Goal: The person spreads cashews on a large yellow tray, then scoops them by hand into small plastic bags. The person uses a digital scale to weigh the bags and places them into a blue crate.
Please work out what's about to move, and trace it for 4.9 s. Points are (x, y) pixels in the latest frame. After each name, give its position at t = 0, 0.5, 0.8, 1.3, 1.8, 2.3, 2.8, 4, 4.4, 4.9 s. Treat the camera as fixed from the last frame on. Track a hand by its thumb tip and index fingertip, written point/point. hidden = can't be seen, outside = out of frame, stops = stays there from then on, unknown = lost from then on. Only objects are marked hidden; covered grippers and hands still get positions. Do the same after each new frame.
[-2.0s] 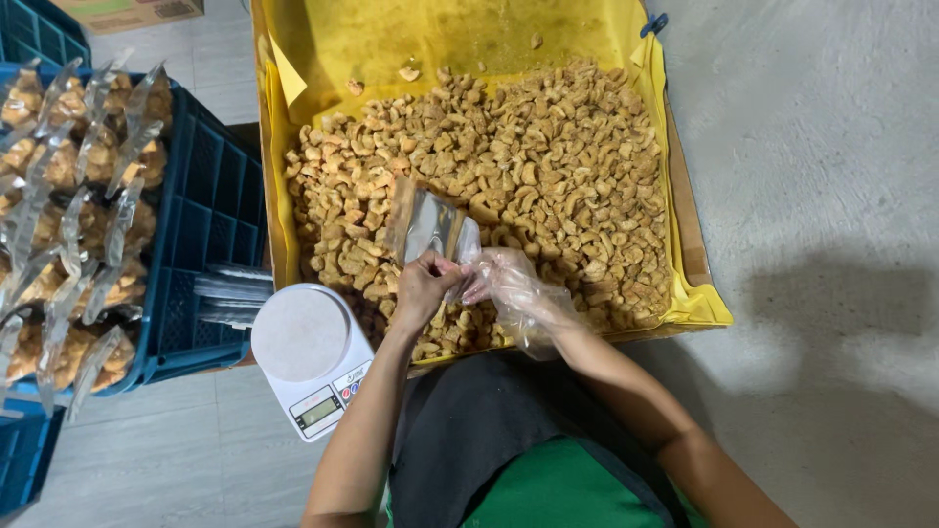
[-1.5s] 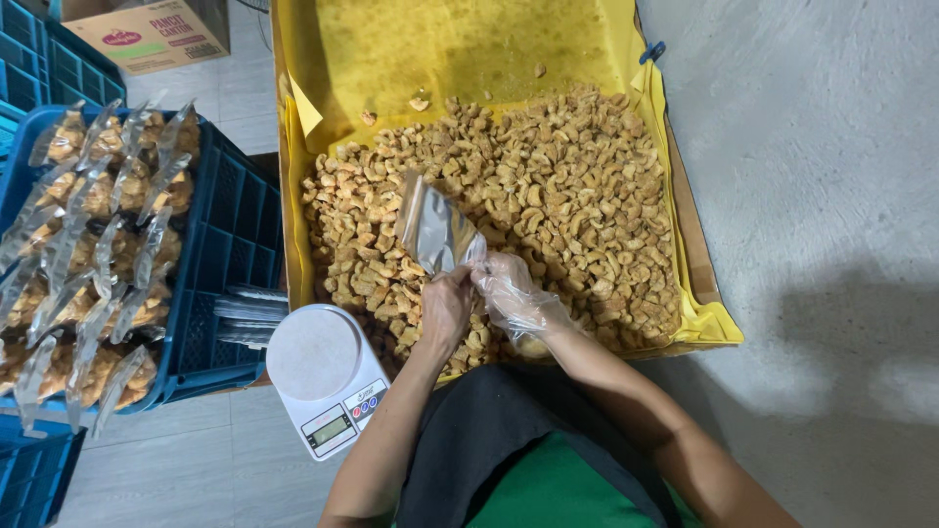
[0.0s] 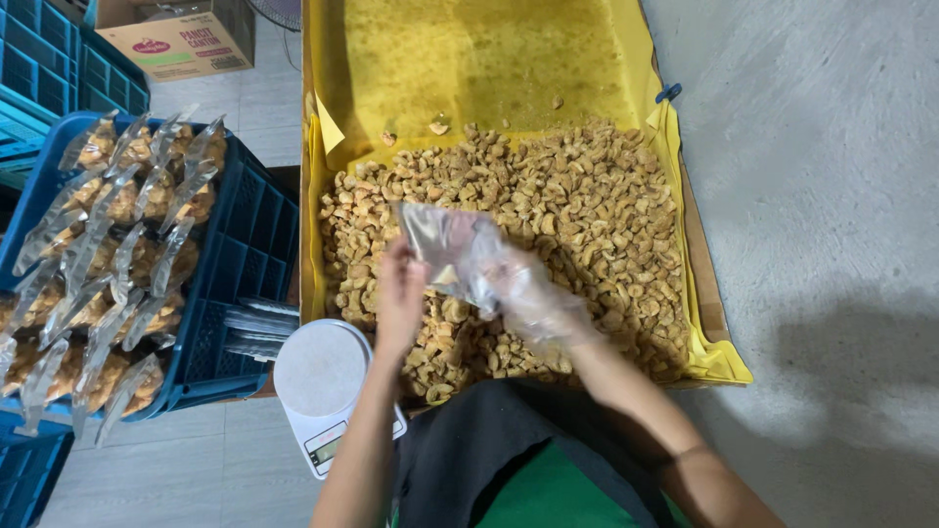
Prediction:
clear and silver plastic pouch: (448, 252) (476, 264) (475, 274) (481, 283) (481, 272) (480, 270) (470, 278) (428, 260) (363, 286) (393, 280)
left hand: (418, 261)/(402, 235) (400, 262)/(403, 256) (381, 259)/(395, 259) (420, 277)/(405, 245) (385, 271)/(395, 256) (393, 273)/(382, 249) (399, 266)/(397, 268) (398, 273)/(423, 239) (337, 311)/(334, 264) (358, 307)/(359, 257)
right hand: (483, 261)/(466, 247) (539, 276)/(523, 266) (559, 283)/(559, 273) (570, 297)/(535, 274) (546, 279)/(534, 271) (540, 279)/(530, 278) (535, 297)/(527, 299) (564, 223)/(555, 198) (477, 268)/(494, 204) (490, 298)/(491, 244)

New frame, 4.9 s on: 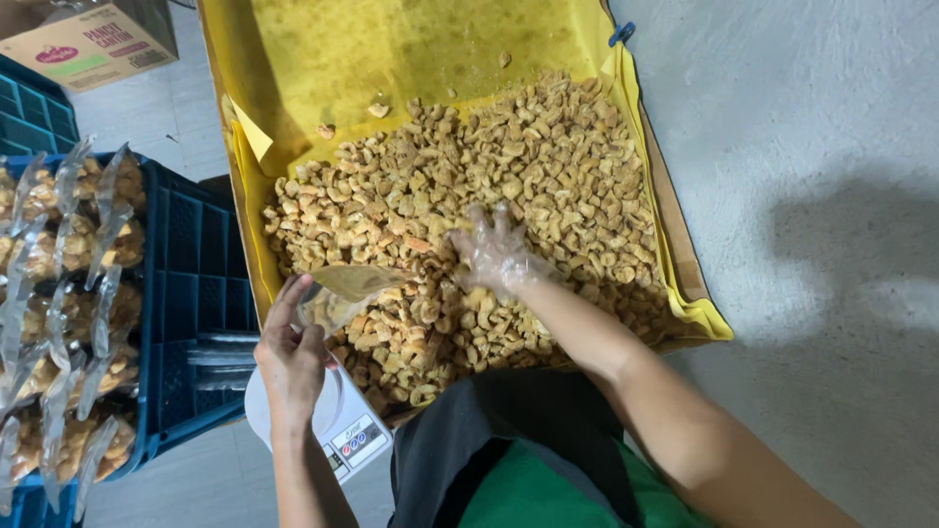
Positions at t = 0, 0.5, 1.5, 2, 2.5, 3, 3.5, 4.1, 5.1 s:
clear and silver plastic pouch: (346, 293) (356, 287) (493, 221) (488, 222) (487, 221) (481, 225) (452, 233) (436, 238) (463, 216)
handful of cashews: hidden hidden (525, 201) (516, 196) (502, 207) hidden hidden hidden hidden
left hand: (314, 329)/(305, 276) (327, 318)/(325, 265) (502, 256)/(477, 194) (500, 251)/(458, 189) (493, 250)/(457, 193) (466, 239)/(454, 193) (438, 246)/(434, 205) (418, 262)/(422, 207) (460, 236)/(453, 191)
right hand: (459, 286)/(452, 227) (481, 265)/(458, 233) (561, 176)/(555, 135) (539, 164)/(529, 146) (520, 160)/(517, 156) (483, 184)/(495, 178) (559, 218)/(556, 216) (526, 291)/(522, 241) (447, 185)/(453, 174)

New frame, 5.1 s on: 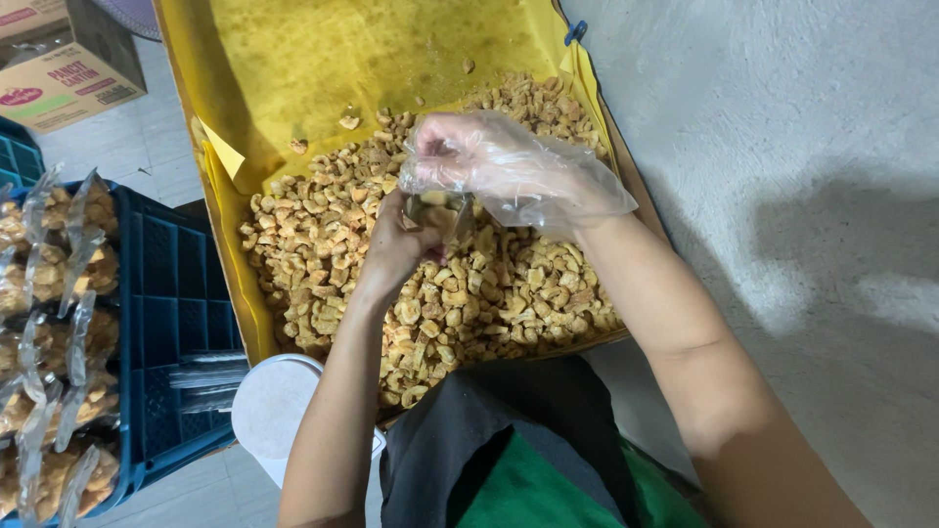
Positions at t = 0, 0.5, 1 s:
clear and silver plastic pouch: (437, 216) (416, 239) (407, 257)
left hand: (437, 235)/(426, 192) (406, 250)/(415, 211) (381, 275)/(388, 225)
right hand: (415, 180)/(421, 170) (595, 261)/(604, 238) (623, 303)/(609, 282)

